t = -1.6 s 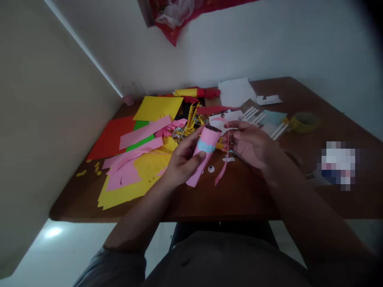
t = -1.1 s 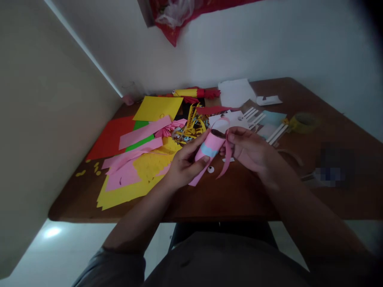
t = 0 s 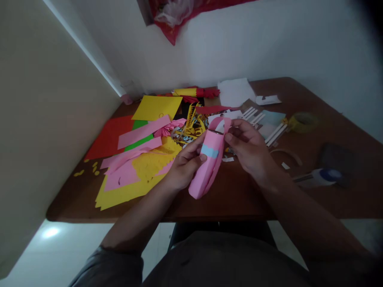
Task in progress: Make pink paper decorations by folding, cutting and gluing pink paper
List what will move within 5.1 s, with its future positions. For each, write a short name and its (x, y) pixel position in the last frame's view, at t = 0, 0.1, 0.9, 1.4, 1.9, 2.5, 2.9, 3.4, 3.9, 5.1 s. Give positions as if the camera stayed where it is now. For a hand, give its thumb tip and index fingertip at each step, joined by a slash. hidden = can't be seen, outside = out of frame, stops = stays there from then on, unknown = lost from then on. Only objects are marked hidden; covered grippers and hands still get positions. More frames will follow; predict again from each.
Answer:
pink paper tube with blue band: (206, 163) (206, 164) (206, 165) (206, 166) (206, 165) (206, 163) (206, 164) (175, 141) (190, 172) (190, 172)
long pink paper strip: (226, 128) (226, 128) (224, 129) (219, 129) (218, 129) (221, 128) (225, 130) (219, 141) (213, 150) (215, 140)
left hand: (207, 155)/(209, 134) (207, 155)/(209, 134) (207, 157)/(210, 136) (206, 157)/(210, 135) (207, 157)/(211, 135) (207, 156)/(205, 134) (209, 158)/(209, 135) (180, 146)/(175, 131) (214, 152)/(217, 161) (205, 149)/(197, 141)
right hand: (224, 137)/(228, 127) (225, 137)/(232, 115) (225, 141)/(229, 126) (223, 143)/(218, 133) (220, 144)/(217, 133) (224, 141)/(224, 134) (231, 135)/(231, 129) (238, 125)/(239, 124) (220, 135)/(222, 134) (222, 143)/(221, 143)

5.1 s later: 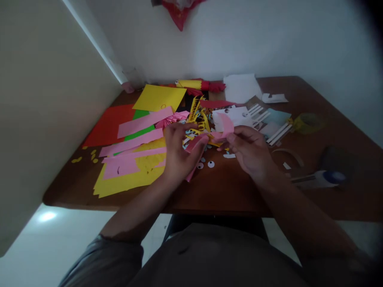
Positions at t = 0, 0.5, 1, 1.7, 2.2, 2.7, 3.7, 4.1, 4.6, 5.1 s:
long pink paper strip: (220, 134) (205, 141) (203, 140) (201, 139) (184, 132) (186, 136) (192, 136) (189, 135) (185, 134) (185, 137)
left hand: (209, 143)/(201, 135) (201, 135)/(201, 149) (202, 136)/(204, 150) (205, 137)/(205, 145) (202, 135)/(204, 138) (203, 136)/(206, 142) (205, 136)/(209, 148) (206, 137)/(212, 148) (201, 133)/(209, 147) (203, 134)/(212, 144)
right hand: (228, 137)/(226, 138) (211, 155)/(215, 159) (208, 153)/(214, 158) (208, 154)/(215, 156) (216, 142)/(217, 138) (220, 138)/(223, 138) (215, 145)/(217, 145) (214, 144)/(219, 143) (217, 142)/(218, 141) (220, 138)/(222, 137)

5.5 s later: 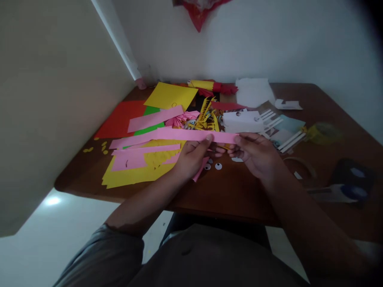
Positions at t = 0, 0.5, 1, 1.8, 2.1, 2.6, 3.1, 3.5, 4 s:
long pink paper strip: (197, 136) (198, 137) (199, 138) (198, 138) (197, 138) (198, 138) (194, 136) (214, 140) (233, 153)
left hand: (215, 134)/(221, 147) (214, 135)/(222, 149) (215, 136)/(223, 149) (213, 136)/(222, 147) (213, 136)/(222, 148) (213, 137)/(222, 148) (218, 141)/(214, 151) (219, 144)/(214, 143) (220, 154)/(227, 147)
right hand: (234, 138)/(234, 139) (236, 138)/(236, 142) (236, 137)/(237, 141) (237, 138)/(237, 142) (237, 138)/(238, 141) (237, 138)/(240, 140) (228, 143)/(228, 140) (227, 145)/(228, 145) (229, 144)/(231, 143)

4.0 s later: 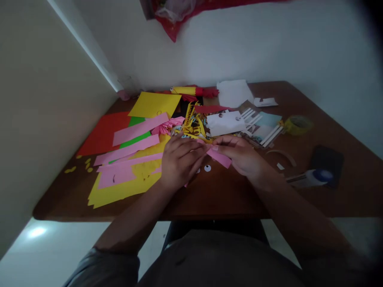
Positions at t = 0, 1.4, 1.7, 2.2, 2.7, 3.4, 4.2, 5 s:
long pink paper strip: (217, 155) (207, 156) (205, 158) (205, 157) (207, 147) (206, 141) stops
left hand: (205, 158)/(210, 150) (208, 152)/(210, 147) (208, 151)/(209, 149) (208, 153)/(207, 150) (208, 153)/(207, 155) (204, 147)/(195, 155) (198, 142)/(198, 147) (195, 141)/(197, 152)
right hand: (211, 148)/(214, 146) (210, 149)/(214, 149) (207, 150)/(213, 148) (210, 150)/(208, 150) (216, 141)/(218, 142) (220, 135)/(224, 135) (220, 136)/(223, 137) (222, 137)/(225, 141)

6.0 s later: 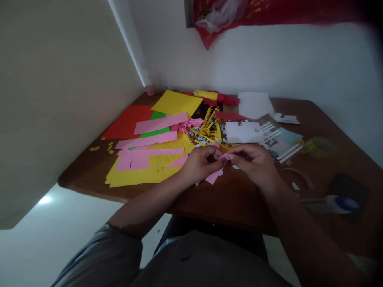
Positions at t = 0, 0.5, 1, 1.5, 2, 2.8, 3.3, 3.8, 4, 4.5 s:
long pink paper strip: (219, 167) (225, 155) (228, 154) (230, 155) (229, 156) (230, 163) (226, 166) (220, 171) (225, 164) (227, 159)
left hand: (229, 161)/(223, 164) (228, 156)/(222, 154) (231, 159)/(231, 157) (230, 159)/(229, 161) (229, 160)/(227, 161) (233, 159)/(230, 158) (230, 158)/(227, 160) (229, 157)/(224, 163) (231, 158)/(229, 161) (230, 157)/(229, 163)

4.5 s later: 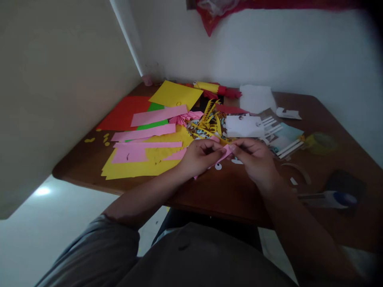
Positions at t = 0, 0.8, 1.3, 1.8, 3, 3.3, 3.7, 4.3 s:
left hand: (230, 151)/(228, 157) (230, 151)/(229, 148) (227, 151)/(227, 150) (228, 151)/(226, 153) (225, 149)/(222, 153) (225, 149)/(223, 154) stops
right hand: (229, 146)/(230, 149) (229, 147)/(227, 140) (229, 147)/(228, 147) (227, 148)/(230, 148) (225, 148)/(228, 148) (224, 148)/(226, 148) (224, 148)/(227, 148) (226, 152)/(226, 152)

